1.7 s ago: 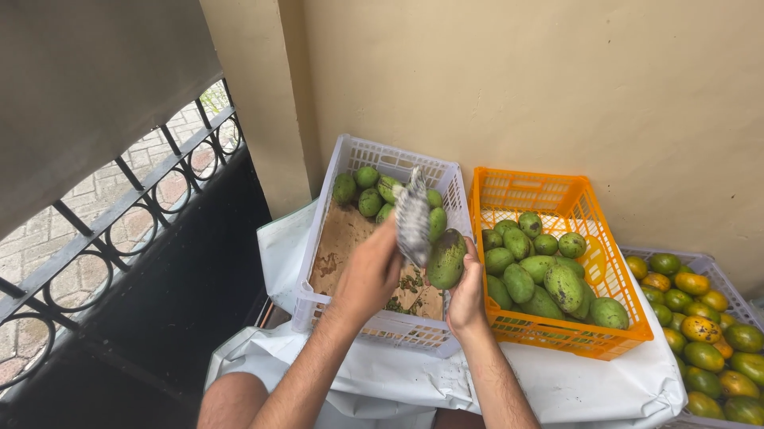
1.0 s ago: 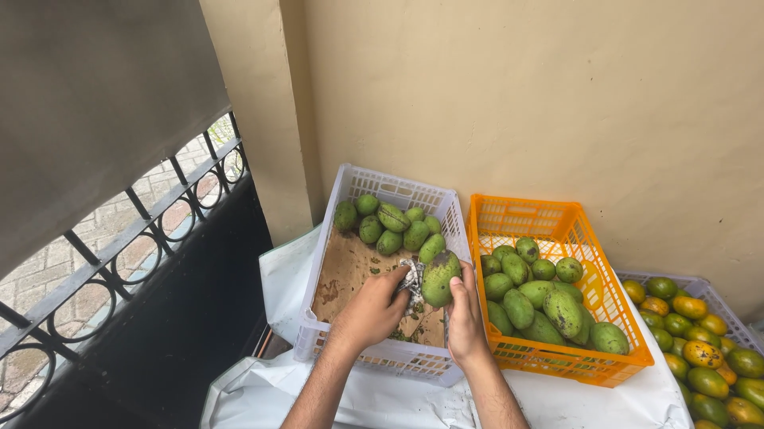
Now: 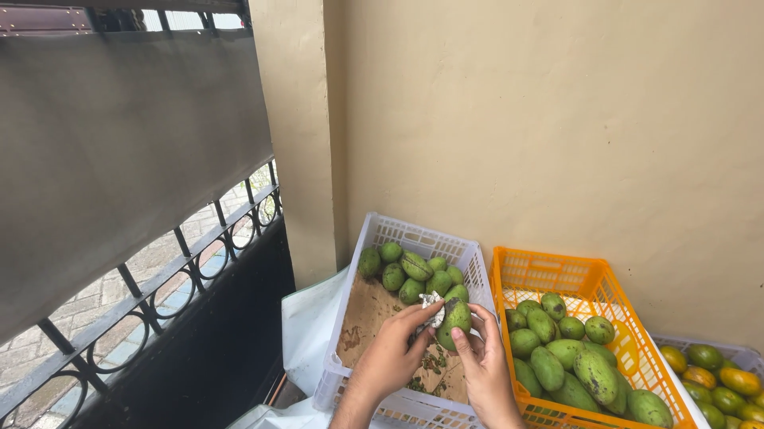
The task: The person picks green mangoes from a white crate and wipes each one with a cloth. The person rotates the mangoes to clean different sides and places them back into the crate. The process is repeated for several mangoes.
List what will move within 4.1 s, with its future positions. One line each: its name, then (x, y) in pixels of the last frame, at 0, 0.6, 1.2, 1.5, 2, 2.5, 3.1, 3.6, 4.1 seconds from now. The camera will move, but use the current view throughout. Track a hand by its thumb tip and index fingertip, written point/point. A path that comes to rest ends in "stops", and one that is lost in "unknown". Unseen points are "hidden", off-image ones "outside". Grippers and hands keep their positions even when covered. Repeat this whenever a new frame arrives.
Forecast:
green mango with dark blemishes: (454, 325) (443, 334) (448, 331) (449, 330) (457, 333) (473, 328) (452, 327) (470, 328) (455, 344)
white checkered cloth: (431, 310) (420, 310) (423, 315) (429, 315) (442, 320) (435, 327) (423, 317) (436, 330) (453, 327)
left hand: (432, 329)/(443, 300) (422, 310)/(427, 310) (423, 323)/(429, 299) (435, 321)/(441, 299) (437, 339)/(450, 323) (442, 339)/(439, 308) (433, 325)/(422, 305) (447, 330)/(448, 316) (443, 344)/(466, 318)
right hand: (456, 331)/(466, 307) (439, 346)/(450, 315) (443, 341)/(455, 313) (448, 337)/(461, 311) (463, 333)/(469, 313) (466, 335)/(484, 314) (441, 343)/(458, 310) (461, 340)/(489, 300) (445, 345)/(469, 317)

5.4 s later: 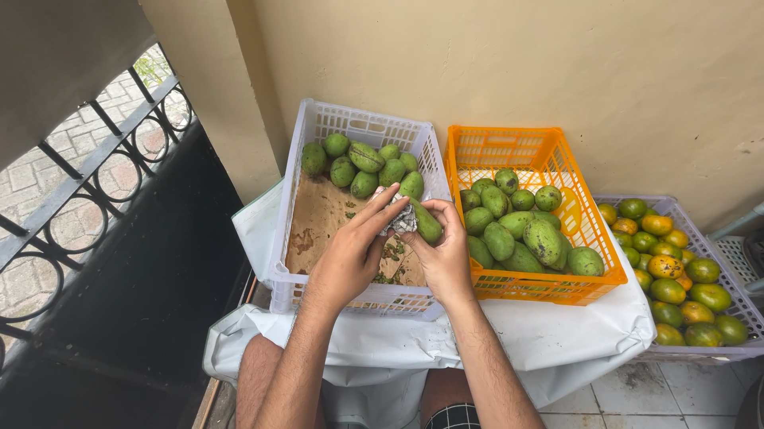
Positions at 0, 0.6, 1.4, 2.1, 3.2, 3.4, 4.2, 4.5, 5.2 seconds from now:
white checkered cloth: (398, 214) (406, 219) (390, 216) (391, 216) (397, 218) (397, 220) (390, 213) (390, 219) (380, 214)
left hand: (387, 234)/(411, 196) (388, 234)/(413, 198) (382, 225)/(402, 193) (391, 231)/(402, 194) (388, 234)/(406, 190) (386, 235)/(406, 191) (384, 221)/(399, 191) (392, 226)/(403, 194) (373, 213)/(389, 187)
right hand: (399, 229)/(423, 203) (404, 232)/(423, 203) (404, 240)/(435, 203) (435, 221)/(430, 180) (401, 233)/(427, 198) (394, 236)/(410, 201) (411, 232)/(433, 194) (432, 218)/(443, 182) (423, 232)/(443, 210)

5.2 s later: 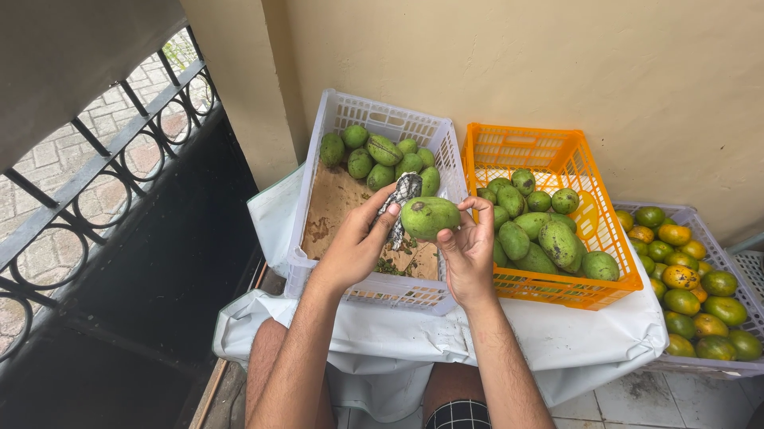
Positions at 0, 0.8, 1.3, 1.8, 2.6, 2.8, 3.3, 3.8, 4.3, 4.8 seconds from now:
green mango with dark blemishes: (430, 218) (441, 213) (429, 213) (426, 224) (422, 232) (418, 226) (425, 219) (434, 211) (433, 213) (427, 209)
white checkered cloth: (400, 205) (412, 220) (405, 207) (430, 213) (417, 221) (402, 207) (400, 209) (405, 224) (404, 223) (396, 220)
left hand: (394, 204)/(410, 180) (415, 218)/(424, 200) (412, 220)/(411, 193) (416, 232)/(438, 197) (407, 222)/(424, 202) (397, 209)/(410, 188) (401, 200)/(408, 197) (410, 220)/(411, 192) (416, 214)/(414, 192) (401, 212)/(401, 190)
right hand: (442, 226)/(462, 206) (426, 222)/(459, 198) (410, 233)/(433, 193) (430, 218)/(436, 184) (404, 247)/(422, 201) (402, 244)/(431, 192) (413, 230)/(432, 194) (435, 214)/(444, 193) (417, 233)/(446, 193) (441, 214)/(436, 194)

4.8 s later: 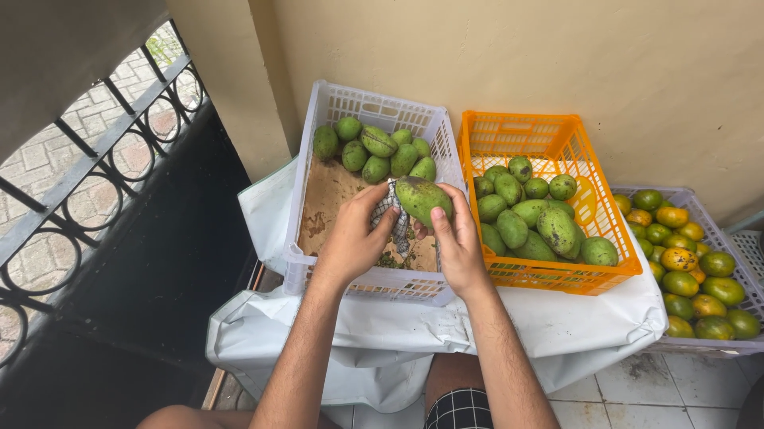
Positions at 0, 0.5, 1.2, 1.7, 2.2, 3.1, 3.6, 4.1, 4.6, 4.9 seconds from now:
green mango with dark blemishes: (424, 201) (424, 205) (428, 201) (431, 212) (439, 203) (423, 205) (425, 203) (427, 204) (422, 217) (430, 223)
left hand: (398, 206)/(397, 183) (400, 204)/(400, 181) (397, 202)/(395, 180) (395, 201)/(387, 177) (413, 227)/(410, 183) (404, 210)/(401, 177) (404, 215)/(407, 184) (405, 218)/(405, 189) stops
right hand: (439, 207)/(432, 186) (404, 226)/(419, 186) (420, 214)/(440, 176) (435, 219)/(443, 175) (442, 219)/(451, 175) (430, 220)/(424, 185) (410, 225)/(444, 191) (407, 224)/(443, 193) (417, 220)/(438, 186) (451, 207)/(441, 191)

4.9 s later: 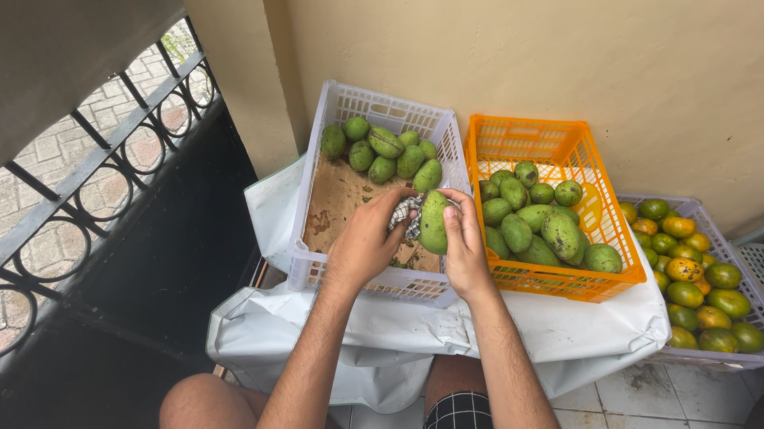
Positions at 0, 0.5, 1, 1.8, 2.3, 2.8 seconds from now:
green mango with dark blemishes: (436, 223) (431, 214) (430, 220) (430, 214) (425, 210) (421, 208)
white checkered cloth: (407, 214) (400, 207) (396, 206) (394, 205) (397, 210) (400, 215)
left hand: (412, 214)/(417, 191) (409, 202)/(408, 180) (408, 205)/(408, 176) (409, 204)/(413, 177) (406, 207)/(404, 177) (403, 213)/(400, 179)
right hand: (457, 208)/(447, 192) (410, 234)/(438, 187) (403, 242)/(430, 183) (410, 234)/(418, 198) (403, 237)/(423, 187) (410, 232)/(423, 188)

